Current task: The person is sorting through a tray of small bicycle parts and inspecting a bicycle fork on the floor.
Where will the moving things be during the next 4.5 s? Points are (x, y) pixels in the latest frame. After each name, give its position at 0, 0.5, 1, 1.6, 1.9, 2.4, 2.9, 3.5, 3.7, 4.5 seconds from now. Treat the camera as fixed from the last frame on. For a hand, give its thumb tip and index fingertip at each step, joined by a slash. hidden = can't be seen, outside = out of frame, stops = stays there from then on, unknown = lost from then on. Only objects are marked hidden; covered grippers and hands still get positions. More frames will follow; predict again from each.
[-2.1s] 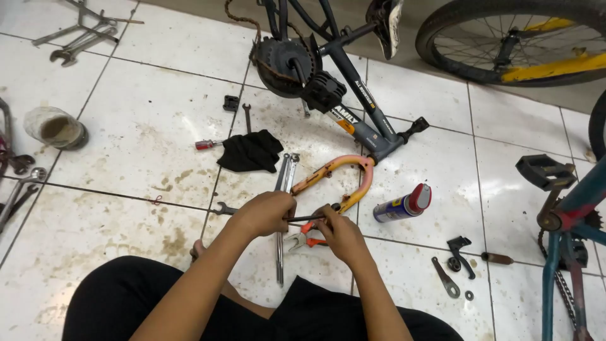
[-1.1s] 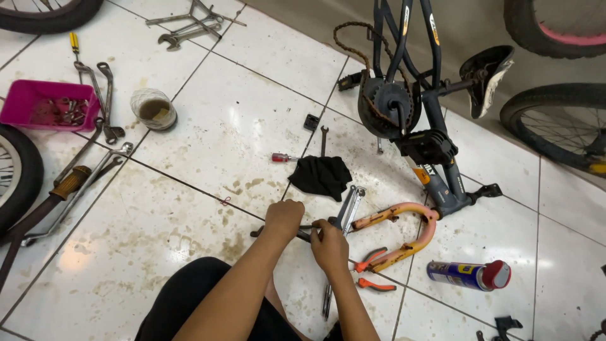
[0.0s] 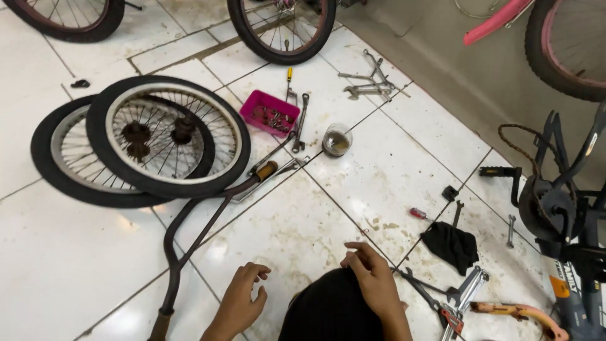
pink plastic parts tray: (270, 114) (270, 114) (270, 113) (282, 165) (340, 208) (449, 286) (444, 283) (448, 285) (455, 291) (439, 266)
hex key set in orange holder: (451, 326) (451, 326) (451, 326) (451, 326) (451, 326) (451, 326) (451, 326) (451, 326) (451, 326) (420, 312)
left hand: (262, 288)/(270, 274) (260, 239)/(270, 227) (292, 190)/(298, 178) (294, 233)/(298, 221) (355, 276)/(352, 273) (439, 292)/(438, 284) (421, 259)/(412, 269) (425, 258)/(417, 272) (434, 264)/(422, 275) (418, 245)/(409, 254)
right hand: (350, 252)/(343, 248) (294, 212)/(294, 204) (290, 137)/(283, 135) (303, 196)/(301, 199) (360, 245)/(356, 248) (448, 321)/(443, 321) (482, 340)/(477, 327) outside/(492, 336) outside/(487, 335) (407, 311)/(435, 312)

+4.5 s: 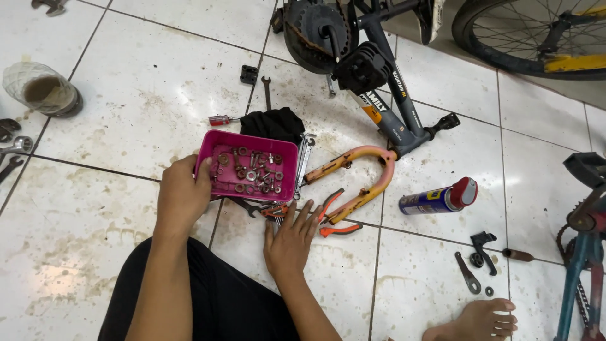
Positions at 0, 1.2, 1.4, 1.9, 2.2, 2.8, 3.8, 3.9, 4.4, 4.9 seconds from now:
pink plastic parts tray: (248, 167) (248, 164) (247, 162) (222, 161) (207, 153) (202, 143) (275, 187) (286, 197) (289, 231) (303, 215)
orange-handled pliers: (327, 222) (296, 210) (288, 213) (273, 212) (246, 204) (246, 203) (232, 208) stops
hex key set in orange holder: (276, 216) (260, 215) (261, 225) (247, 222) (218, 213) (206, 207) (207, 181) stops
dark open-end wrench: (246, 206) (246, 206) (246, 206) (246, 206) (197, 203) hidden (193, 190) stops
left hand: (207, 161)/(212, 174) (212, 157)/(216, 169) (212, 156)/(217, 167) (193, 156)/(200, 165) (186, 156)/(194, 164) (178, 149)/(191, 157) (249, 165)/(249, 182) (255, 172)/(255, 189) (273, 190)/(271, 203) (276, 195)/(275, 209)
right hand: (266, 222)/(296, 204) (259, 226)/(267, 195) (290, 235)/(286, 199) (277, 229)/(278, 203) (250, 216)/(257, 191) (253, 224)/(266, 198) (326, 210)/(343, 189) (336, 233)/(359, 195) (355, 241)/(339, 223) (322, 241)/(308, 222)

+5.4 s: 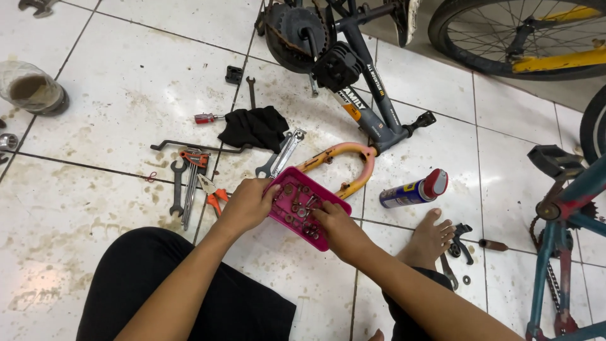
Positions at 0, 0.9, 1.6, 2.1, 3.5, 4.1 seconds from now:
pink plastic parts tray: (305, 207) (304, 206) (296, 206) (289, 210) (284, 232) (284, 232)
small metal bolt: hidden hidden hidden (313, 208) (310, 201) (307, 192)
left hand: (277, 187)/(275, 201) (279, 187)/(280, 196) (273, 189)/(273, 196) (262, 195)/(261, 204) (312, 207)/(318, 192) (303, 195)/(314, 188)
right hand: (321, 229)/(312, 216) (322, 222)/(313, 216) (314, 222)/(310, 203) (318, 211)/(313, 196) (315, 204)/(315, 193) (338, 207)/(336, 195)

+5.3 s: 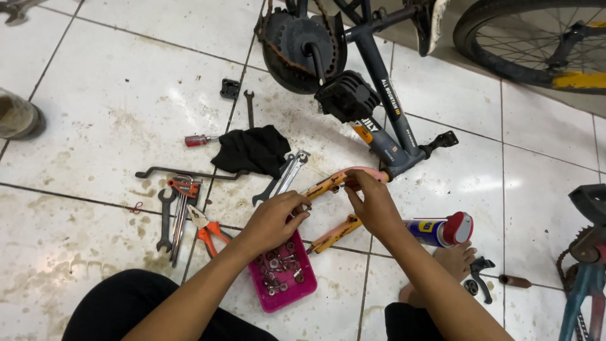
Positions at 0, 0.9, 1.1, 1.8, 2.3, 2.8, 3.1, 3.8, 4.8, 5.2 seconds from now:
right hand: (347, 190)/(344, 174) (334, 187)/(334, 185) (334, 187)/(334, 186) (333, 193)/(333, 180) (334, 189)/(339, 186) (336, 193)/(334, 185) (332, 189)/(341, 187) (333, 193)/(332, 183) stops

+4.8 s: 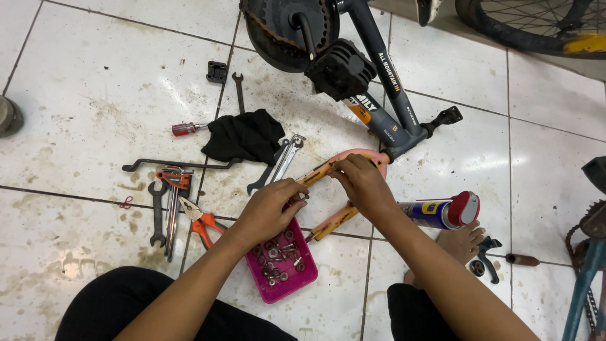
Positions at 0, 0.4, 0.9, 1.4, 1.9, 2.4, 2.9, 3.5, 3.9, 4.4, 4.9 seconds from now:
small silver wrench: (288, 159) (288, 159) (288, 159) (288, 159) (288, 159) (288, 159) (288, 159) (283, 165) (284, 161) (276, 173) (359, 155)
orange and pink bicycle fork: (356, 153) (356, 154) (357, 154) (358, 154) (358, 155) (358, 154) (342, 163) (353, 155) stops
left hand: (303, 202)/(307, 194) (302, 202)/(306, 194) (303, 202)/(307, 194) (303, 202)/(307, 195) (304, 202)/(307, 195) (303, 202)/(306, 194) (290, 192)/(293, 183) (247, 178)/(250, 170) (248, 177)/(250, 170) (250, 179)/(252, 171) (300, 197)/(302, 192)
right hand: (331, 174)/(334, 170) (334, 175)/(332, 172) (333, 173)/(335, 168) (333, 173)/(335, 164) (333, 174)/(332, 161) (331, 174)/(335, 167) (330, 168)/(331, 158) (279, 173)/(283, 177) (277, 166)/(281, 171) (266, 167)/(281, 155) (365, 167)/(362, 177)

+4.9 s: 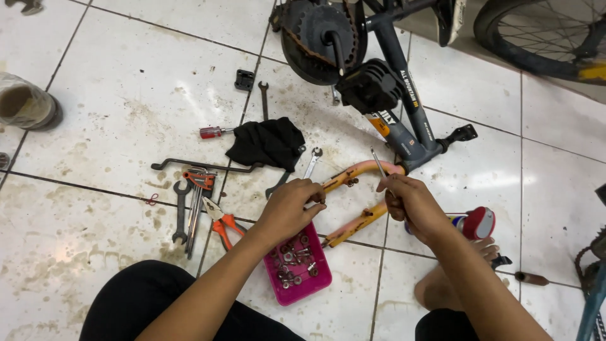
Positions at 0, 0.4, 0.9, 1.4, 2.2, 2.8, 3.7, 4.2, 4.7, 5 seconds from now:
small silver wrench: (382, 170) (383, 186) (383, 190) (382, 187) (370, 203) (369, 220) (378, 191) (377, 193) (358, 222) (364, 209)
left hand: (320, 206)/(322, 201) (329, 221)/(332, 213) (350, 229)/(358, 191) (350, 228)/(357, 190) (352, 230)/(356, 194) (350, 232)/(356, 196) (348, 231)/(356, 196) (346, 232)/(356, 198) (337, 230)/(358, 198) (327, 232)/(358, 198)
right hand: (384, 181)/(381, 191) (386, 195)/(380, 186) (398, 200)/(382, 189) (399, 196)/(384, 191) (368, 215)/(360, 206) (358, 219)/(354, 216) (397, 208)/(380, 192) (390, 209)/(375, 193) (346, 216)/(344, 214) (354, 210)/(347, 204)

